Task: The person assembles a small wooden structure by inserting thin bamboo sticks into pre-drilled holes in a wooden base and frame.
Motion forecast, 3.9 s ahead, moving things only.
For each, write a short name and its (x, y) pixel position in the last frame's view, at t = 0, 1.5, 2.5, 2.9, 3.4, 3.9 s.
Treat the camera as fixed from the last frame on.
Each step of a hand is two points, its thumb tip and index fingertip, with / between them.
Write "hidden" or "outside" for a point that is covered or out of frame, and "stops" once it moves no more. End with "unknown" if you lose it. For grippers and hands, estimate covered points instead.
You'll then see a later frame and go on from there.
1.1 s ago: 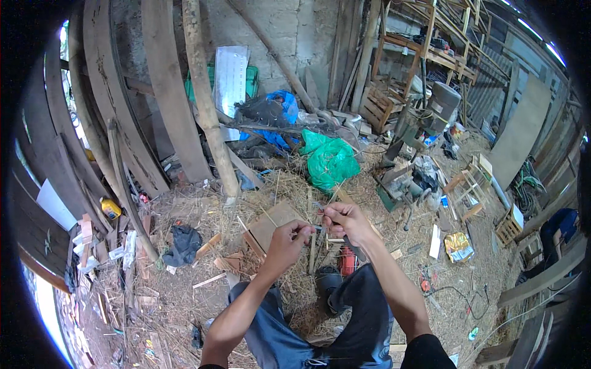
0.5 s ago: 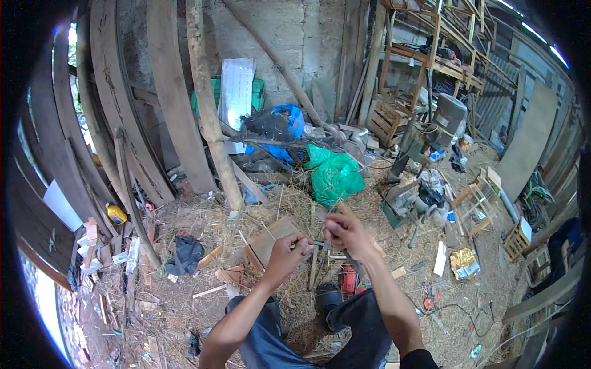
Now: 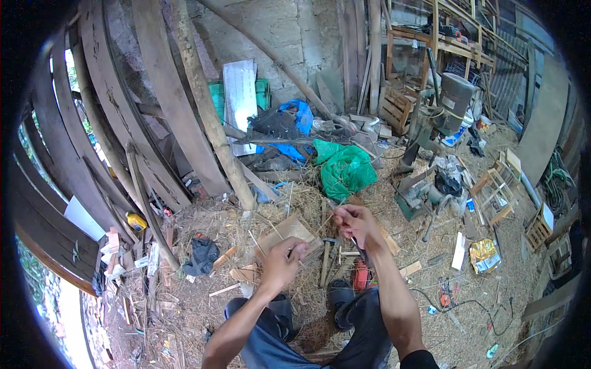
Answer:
dark-handled knife: (354, 240) (327, 256) (375, 240) (349, 249) (367, 246) (348, 257)
thin bamboo stick: (319, 228) (295, 251) (307, 262) (306, 238) (286, 256) (305, 252)
left hand: (303, 245)/(305, 245) (282, 248)/(284, 248) (294, 260)/(293, 258) (289, 249)/(289, 244) (275, 257)/(276, 254) (288, 272)/(290, 261)
right hand: (339, 209)/(334, 215) (309, 225)/(301, 223) (359, 201)/(351, 201) (327, 210)/(320, 215) (355, 211)/(349, 208) (323, 224)/(319, 231)

